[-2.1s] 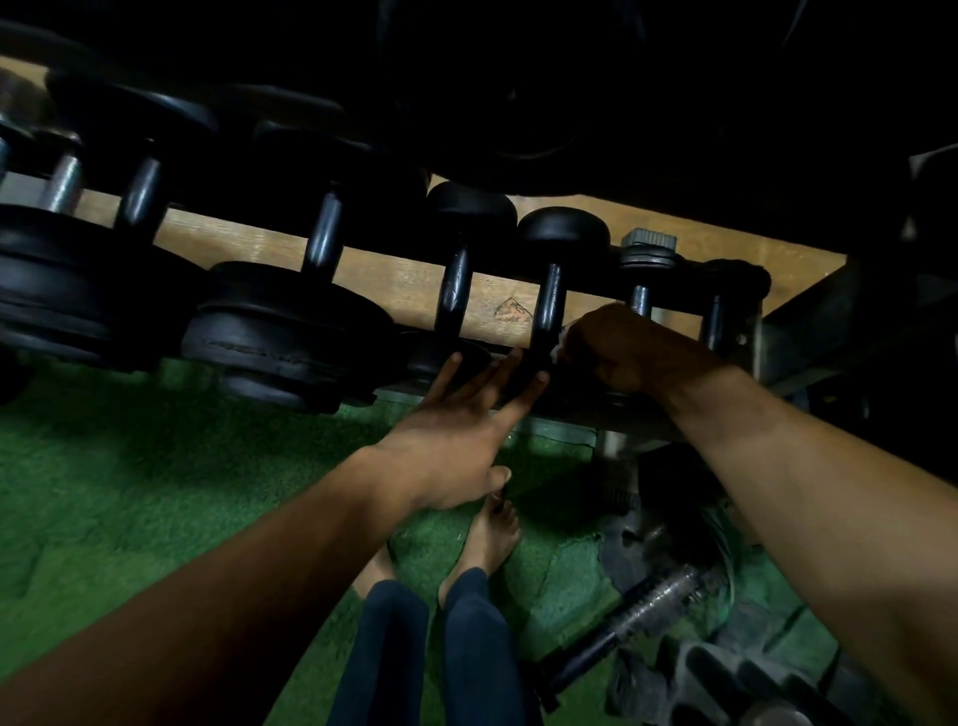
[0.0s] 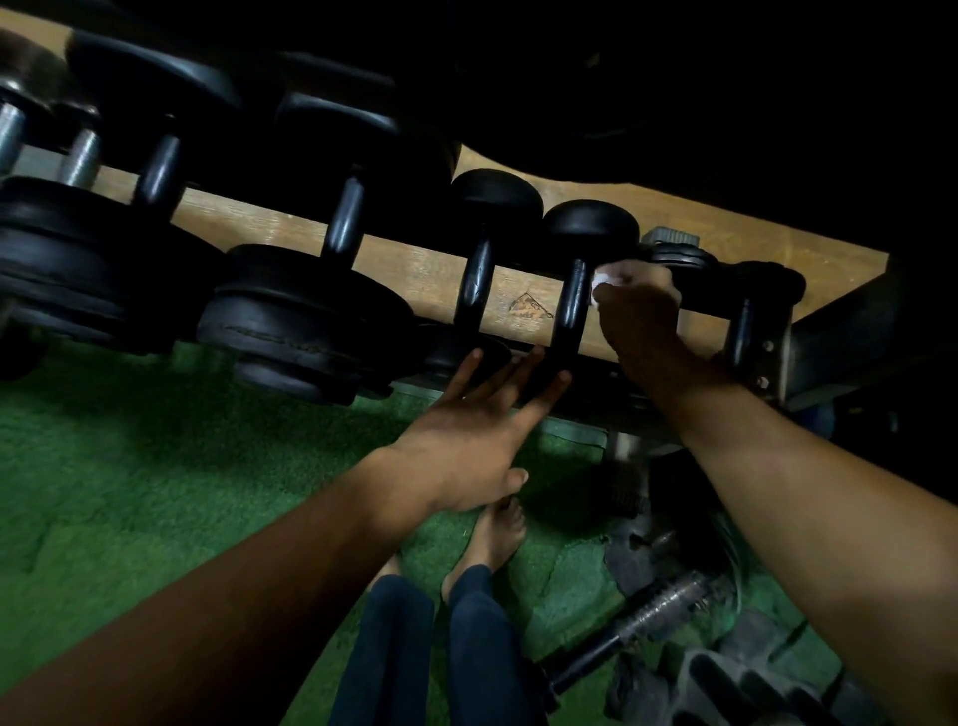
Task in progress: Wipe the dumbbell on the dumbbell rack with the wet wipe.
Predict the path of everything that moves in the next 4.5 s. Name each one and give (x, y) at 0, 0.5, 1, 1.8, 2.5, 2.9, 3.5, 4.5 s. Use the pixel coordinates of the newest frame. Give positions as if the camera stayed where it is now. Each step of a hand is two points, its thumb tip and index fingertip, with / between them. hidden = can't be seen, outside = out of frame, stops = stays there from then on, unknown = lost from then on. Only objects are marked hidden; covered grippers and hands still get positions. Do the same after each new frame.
crumpled white wet wipe: (605, 281) (547, 273) (537, 345) (642, 366) (673, 296) (683, 329) (685, 343) (683, 333)
left hand: (530, 466)/(564, 364) (532, 467)/(566, 364) (538, 469)/(566, 361) (623, 477)/(669, 392) (630, 481)/(664, 380) (622, 483)/(662, 383) (620, 482)/(661, 385) (622, 492)/(665, 389)
right hand: (602, 286)/(595, 276) (564, 277)/(558, 277) (546, 348)/(537, 357) (658, 368)/(665, 377) (692, 304)/(677, 299) (695, 334)/(683, 330) (681, 353)/(681, 337) (689, 348)/(657, 331)

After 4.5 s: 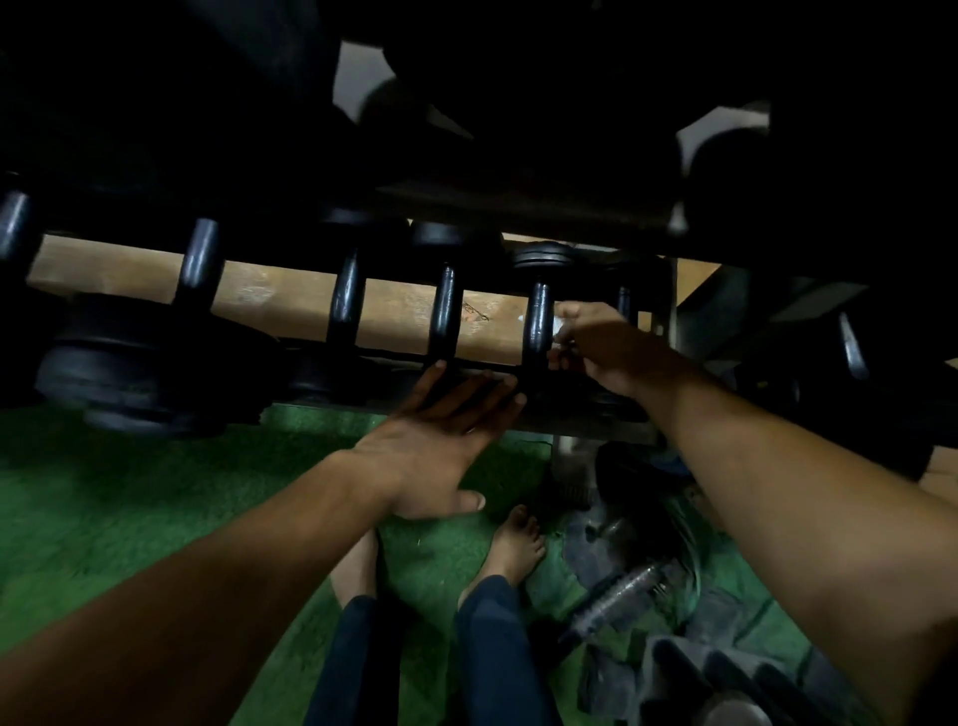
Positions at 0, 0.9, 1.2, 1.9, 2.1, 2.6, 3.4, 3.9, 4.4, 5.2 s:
crumpled white wet wipe: (558, 328) (557, 367) (552, 360) (654, 327) (658, 336) (639, 368) (600, 326) (643, 361) (644, 367) (674, 387)
left hand: (490, 494)/(520, 388) (491, 497)/(519, 390) (490, 496)/(518, 388) (564, 489)/(571, 382) (588, 504)/(619, 402) (602, 501)/(629, 395) (598, 502)/(630, 397) (595, 501)/(629, 396) (598, 503)/(629, 397) (610, 492)/(613, 382)
right hand: (564, 342)/(535, 329) (547, 372)/(551, 381) (549, 359)/(556, 374) (665, 340)/(647, 344) (666, 351)/(644, 342) (636, 375)/(637, 367) (625, 351)/(610, 343) (636, 363)/(639, 364) (644, 360)/(648, 371) (685, 395)/(685, 389)

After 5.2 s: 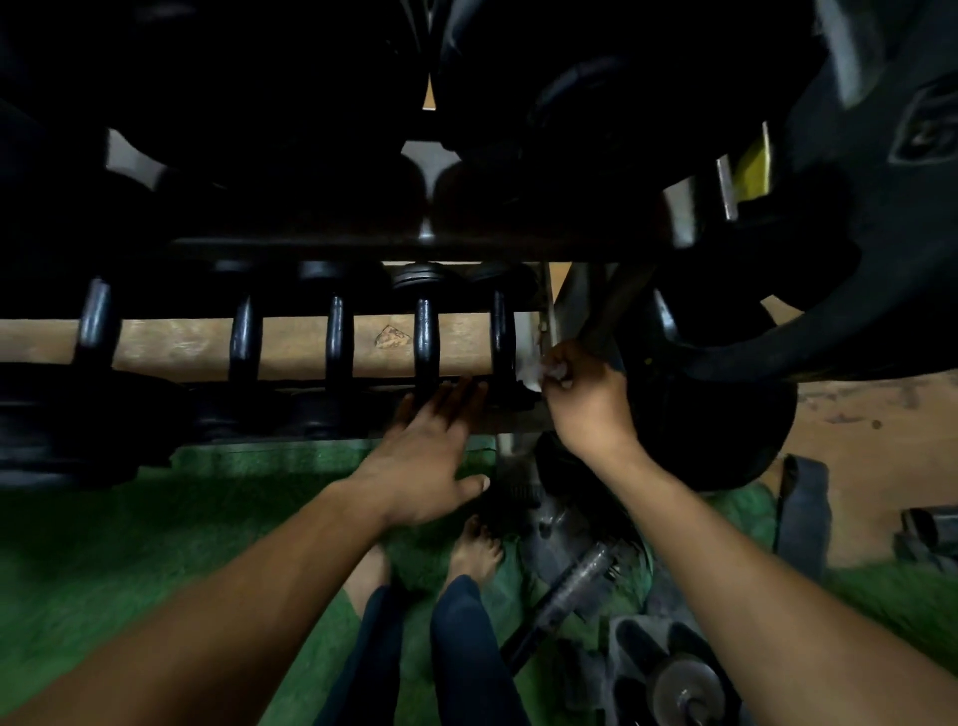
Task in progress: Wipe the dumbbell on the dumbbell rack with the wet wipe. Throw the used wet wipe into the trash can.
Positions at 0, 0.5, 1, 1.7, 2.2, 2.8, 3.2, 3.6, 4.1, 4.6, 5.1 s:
crumpled white wet wipe: (539, 373) (503, 405) (358, 533) hidden hidden hidden hidden hidden hidden hidden hidden
left hand: (492, 473)/(482, 376) (441, 485)/(415, 380) (172, 693)/(105, 477) unknown
right hand: (550, 378)/(546, 373) (513, 407)/(509, 399) (378, 529)/(372, 532) unknown

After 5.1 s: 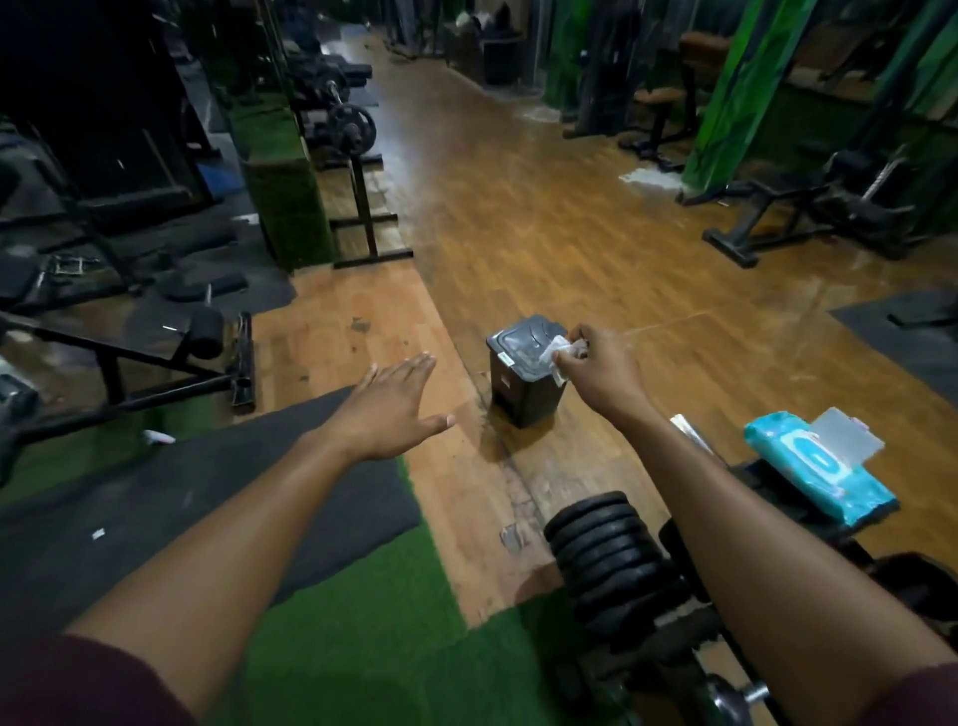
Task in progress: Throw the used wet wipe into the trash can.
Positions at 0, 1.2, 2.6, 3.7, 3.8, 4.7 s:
crumpled white wet wipe: (560, 353) (484, 265) (535, 248) (538, 255) (537, 268) (512, 326)
black trash can lid: (530, 346) (530, 346) (530, 346) (530, 346) (530, 346) (538, 379)
left hand: (454, 413)/(433, 351) (431, 267)/(423, 243) (492, 233)/(499, 233) (504, 246)/(509, 255) (504, 260)/(506, 269) (507, 325)/(499, 334)
right hand: (560, 355)/(566, 352) (487, 263)/(483, 264) (530, 247)/(539, 250) (538, 256)/(539, 255) (537, 268)/(538, 268) (511, 326)/(513, 326)

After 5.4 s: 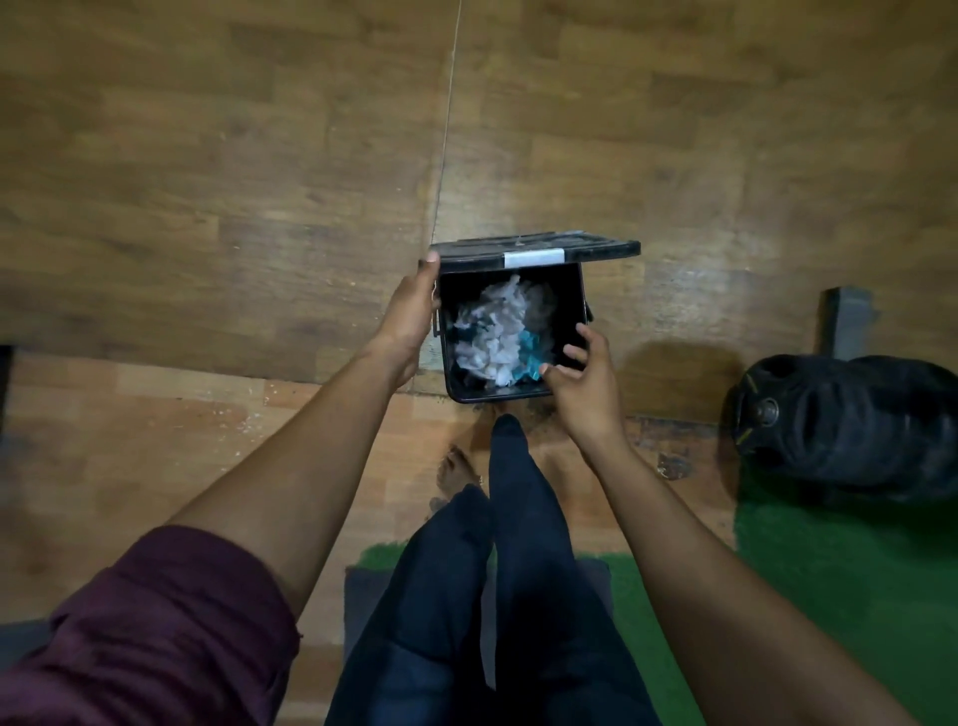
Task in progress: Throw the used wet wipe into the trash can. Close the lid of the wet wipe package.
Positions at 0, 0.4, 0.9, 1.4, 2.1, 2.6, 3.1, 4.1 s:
black trash can lid: (534, 250) (527, 264) (528, 326) stops
left hand: (435, 260)/(444, 264) (441, 301)/(457, 314) (452, 349)/(408, 314) (671, 473)/(589, 374) unknown
right hand: (544, 365)/(579, 327) (565, 361)/(599, 323) (630, 326)/(660, 283) (869, 405)/(888, 338) unknown

